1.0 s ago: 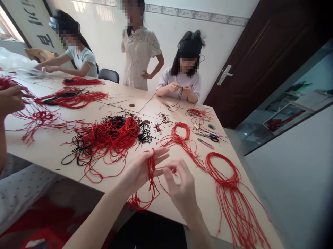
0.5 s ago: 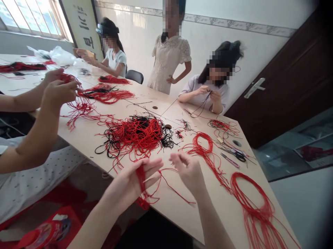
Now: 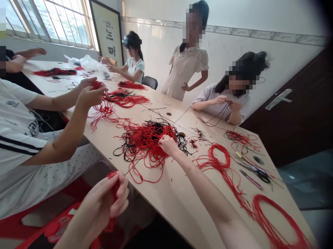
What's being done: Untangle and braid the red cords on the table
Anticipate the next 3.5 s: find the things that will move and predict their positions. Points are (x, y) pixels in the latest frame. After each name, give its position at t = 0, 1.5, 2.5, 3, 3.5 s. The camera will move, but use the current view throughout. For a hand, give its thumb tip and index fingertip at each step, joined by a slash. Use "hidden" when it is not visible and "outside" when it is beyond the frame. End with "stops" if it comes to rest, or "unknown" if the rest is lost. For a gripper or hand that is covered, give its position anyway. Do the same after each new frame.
bundle of red cords: hidden (179, 206) (164, 203) (141, 188) (183, 197)
red knotted cord: (158, 144) (224, 160) (194, 166) (223, 163) (228, 172)
right hand: (160, 144)/(159, 145) (253, 127)/(252, 128) (212, 145)/(212, 144) (221, 146)/(218, 146) (246, 152)/(240, 149)

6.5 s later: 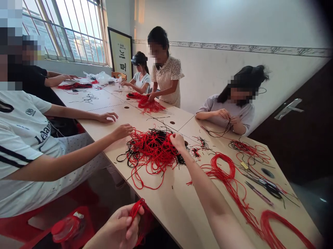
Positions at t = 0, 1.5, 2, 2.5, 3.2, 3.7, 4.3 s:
bundle of red cords: hidden (162, 187) (163, 192) (154, 191) (142, 190) (154, 178) (173, 190)
red knotted cord: (169, 141) (193, 162) (182, 183) hidden hidden hidden hidden
red knotted cord: hidden hidden hidden (166, 155) (182, 124) (199, 110) (208, 143)
right hand: (171, 133)/(171, 135) (210, 147)/(211, 151) (191, 161)/(192, 165) (165, 153)/(167, 156) (189, 117)/(187, 118) (215, 117)/(211, 119) (220, 129)/(218, 132)

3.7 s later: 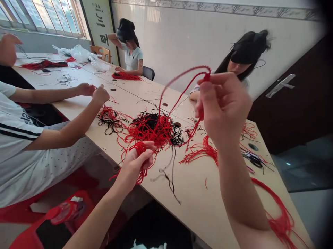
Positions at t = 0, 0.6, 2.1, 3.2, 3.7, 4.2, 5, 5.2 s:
bundle of red cords: (140, 163) (162, 172) (127, 147) (182, 182) (162, 184) (91, 195) (123, 189) (118, 188)
red knotted cord: (187, 76) (198, 121) (231, 130) (222, 143) (190, 171) hidden hidden hidden
left hand: (153, 150)/(154, 145) (181, 160)/(179, 160) (139, 130)/(134, 133) (187, 156)/(187, 160) (163, 169)/(164, 164) (110, 176)/(113, 170) (131, 182)/(138, 183) (128, 181)/(135, 181)
right hand: (207, 83)/(202, 87) (213, 104)/(210, 108) (261, 120)/(256, 123) (238, 133)/(235, 135) (200, 158)/(202, 162) (170, 138)/(168, 139) (148, 137)/(151, 135) (146, 131)/(150, 132)

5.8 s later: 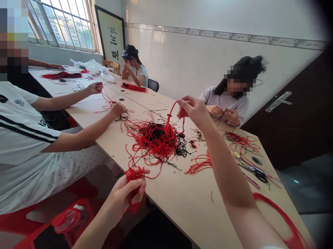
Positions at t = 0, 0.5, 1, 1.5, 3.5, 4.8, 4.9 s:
bundle of red cords: (135, 188) (162, 169) (183, 186) (188, 184) (184, 181) (186, 186) (187, 186)
pink-handled thread snips: (251, 181) (251, 181) (251, 181) (251, 181) (257, 173) (205, 181) (205, 183)
red knotted cord: (176, 108) (193, 185) (205, 163) (201, 171) hidden hidden hidden
left hand: (143, 178)/(149, 171) (184, 164)/(180, 168) (190, 162)/(188, 163) (194, 155)/(194, 153) (196, 164)/(188, 170) (201, 175)/(199, 170) (202, 177)/(202, 174)
right hand: (179, 100)/(180, 104) (188, 154)/(190, 159) (215, 154)/(213, 153) (203, 168)/(200, 168) (252, 173)/(252, 173) (214, 182)/(218, 198) (216, 183)/(219, 200)

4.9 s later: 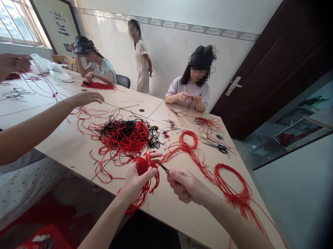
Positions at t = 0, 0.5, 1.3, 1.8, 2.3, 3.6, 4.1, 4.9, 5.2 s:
bundle of red cords: (144, 180) (143, 181) (143, 180) (144, 180) (145, 181) (133, 182) (136, 178) (135, 178) (138, 179)
pink-handled thread snips: (168, 171) (171, 179) (174, 178) (172, 177) (176, 173) (168, 136) (166, 154) (170, 154) (163, 158)
left hand: (157, 167)/(159, 164) (157, 176)/(156, 175) (160, 171)/(158, 174) (162, 170)/(162, 174) (162, 172)/(162, 175) (145, 162)/(144, 168) (149, 163)/(149, 169) (151, 164)/(149, 167) (155, 164)/(152, 170)
right hand: (169, 169)/(176, 183) (173, 175)/(179, 191) (175, 173)/(180, 191) (175, 172)/(180, 190) (180, 169)/(184, 188) (163, 137)/(164, 142) (159, 159)/(162, 164) (160, 159)/(166, 163) (156, 163)/(168, 169)

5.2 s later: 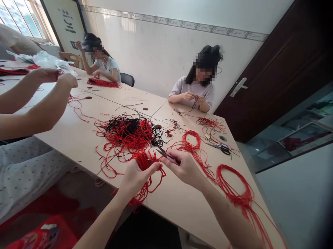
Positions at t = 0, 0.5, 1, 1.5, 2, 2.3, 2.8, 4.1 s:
bundle of red cords: (144, 174) (143, 174) (135, 158) (140, 172) (142, 172) (147, 172) (153, 171) (163, 176)
pink-handled thread snips: (167, 156) (166, 153) (165, 154) (165, 161) (167, 155) (177, 149) (188, 170) (193, 174)
left hand: (160, 161)/(157, 166) (161, 165)/(156, 171) (152, 152)/(153, 154) (156, 159)/(157, 162) (159, 162)/(160, 165) (161, 162)/(164, 162) (169, 165)/(171, 159) (182, 175)/(187, 168)
right hand: (161, 160)/(173, 166) (160, 156)/(167, 163) (158, 160)/(169, 164) (157, 167)/(166, 171) (160, 158)/(171, 165) (172, 154)/(180, 162) (188, 172)/(206, 181) (189, 173)/(215, 188)

